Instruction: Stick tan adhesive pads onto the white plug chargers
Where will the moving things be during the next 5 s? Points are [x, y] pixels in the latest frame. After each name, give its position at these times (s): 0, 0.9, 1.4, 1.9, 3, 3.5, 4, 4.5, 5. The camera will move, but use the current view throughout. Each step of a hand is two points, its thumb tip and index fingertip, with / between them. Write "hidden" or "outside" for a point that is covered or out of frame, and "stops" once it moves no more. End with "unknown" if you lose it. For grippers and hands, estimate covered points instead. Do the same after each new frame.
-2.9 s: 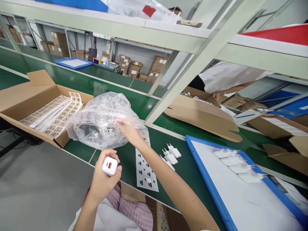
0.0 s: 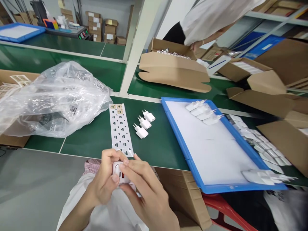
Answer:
white plug charger: [120, 172] [135, 141] [140, 135] stops
white plug charger: [212, 120] [212, 120] [212, 120] [220, 123] [61, 152] [104, 160] [118, 166] [121, 164] [125, 172]
thin silvery plastic ring: hidden hidden hidden hidden hidden [102, 152] [120, 171] [127, 175] [124, 176]
left hand: [119, 177]/[120, 160] [132, 144]/[133, 135] unknown
right hand: [121, 180]/[117, 162] [138, 148]/[138, 140] [193, 117]/[200, 112] [212, 112]/[220, 117] unknown

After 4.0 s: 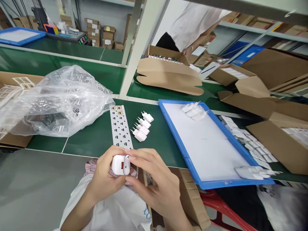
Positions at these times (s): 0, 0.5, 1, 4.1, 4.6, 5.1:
white plug charger: [120, 165] [122, 163] [128, 171] [118, 111] [118, 110] [121, 111]
thin silvery plastic ring: [127, 165] [133, 168] [130, 169] hidden hidden hidden
tan adhesive pad: [120, 113] [120, 113] [120, 113] hidden hidden [135, 114]
left hand: [127, 168]/[128, 157] [131, 172]/[128, 152] [128, 177]/[131, 155] [118, 103]/[118, 103] [119, 102]/[119, 103] [126, 106]/[121, 105]
right hand: [126, 170]/[125, 160] [129, 176]/[130, 161] [126, 176]/[127, 166] [120, 115]/[122, 112] [119, 117]/[120, 114] [135, 112]/[136, 115]

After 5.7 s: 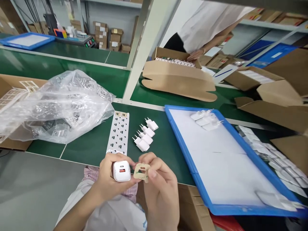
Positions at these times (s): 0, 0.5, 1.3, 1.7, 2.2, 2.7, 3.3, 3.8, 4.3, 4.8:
white plug charger: [122, 171] [122, 183] [125, 204] [126, 205] [127, 203] [127, 203] [127, 198] [122, 189] [121, 185] [120, 185]
tan adhesive pad: [141, 171] [134, 187] [128, 208] [128, 209] [129, 208] [129, 206] [130, 200] [124, 192] [121, 188] [120, 188]
left hand: [139, 178]/[125, 164] [130, 207]/[133, 180] [135, 230]/[138, 203] [137, 230]/[138, 205] [138, 226]/[139, 203] [138, 223]/[141, 203] [138, 213]/[141, 199] [128, 202]/[131, 181] [110, 184]/[125, 175] [106, 205]/[123, 171]
right hand: [148, 167]/[147, 179] [138, 177]/[140, 194] [134, 199]/[134, 219] [134, 200]/[136, 220] [133, 197]/[135, 217] [134, 198]/[137, 218] [133, 193]/[134, 207] [132, 184]/[136, 181] [127, 184]/[123, 179] [121, 174]/[125, 184]

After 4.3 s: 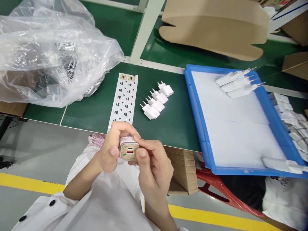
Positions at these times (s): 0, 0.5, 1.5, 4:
white plug charger: [128, 148] [130, 149] [137, 151] outside
left hand: [117, 147]/[134, 138] [112, 168]/[131, 133] [109, 169]/[130, 130] [142, 111]/[139, 112]
right hand: [135, 147]/[131, 143] [128, 137]/[132, 148] [117, 148]/[129, 138] [299, 164]/[299, 163]

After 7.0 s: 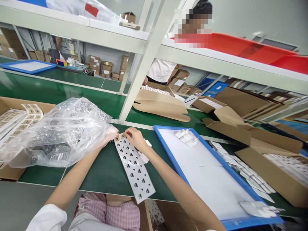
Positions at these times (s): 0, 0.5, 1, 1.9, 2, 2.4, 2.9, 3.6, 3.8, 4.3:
white plug charger: [115, 133] [115, 134] [116, 134] [116, 132] [115, 131] [117, 137] [114, 168] [130, 193] [132, 195] [140, 200]
tan adhesive pad: [120, 136] [123, 136] [123, 141] [123, 145] [122, 147] [133, 161] [135, 157] [144, 195] [144, 195] [147, 204]
white adhesive backing sheet: [134, 167] [131, 162] [144, 154] [136, 164] [136, 164] [136, 167] [125, 159] stops
right hand: [121, 133]/[123, 133] [121, 138]/[122, 136] [125, 139]/[126, 141] [125, 144]/[124, 149] [124, 146]/[125, 151] [136, 159]/[137, 166] [137, 160]/[135, 166] [148, 195]/[148, 207] [149, 196]/[149, 212] [153, 203]/[154, 223]

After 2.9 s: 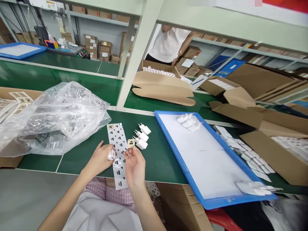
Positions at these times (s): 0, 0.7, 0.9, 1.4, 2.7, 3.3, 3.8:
white plug charger: [112, 155] [125, 178] [126, 180] [133, 186] [135, 189] [134, 189] [132, 189]
tan adhesive pad: [131, 143] [136, 182] [135, 181] [137, 190] [138, 193] [136, 192] [133, 190]
left hand: [111, 159]/[114, 154] [135, 186]/[132, 168] [138, 191]/[135, 171] [136, 200]/[144, 179] [144, 209]/[145, 182] [143, 205]/[145, 181] [137, 200]/[142, 183]
right hand: [133, 146]/[132, 152] [141, 180]/[142, 191] [142, 182]/[142, 195] [145, 188]/[146, 206] [145, 191]/[146, 208] [143, 191]/[145, 205] [142, 191]/[145, 194]

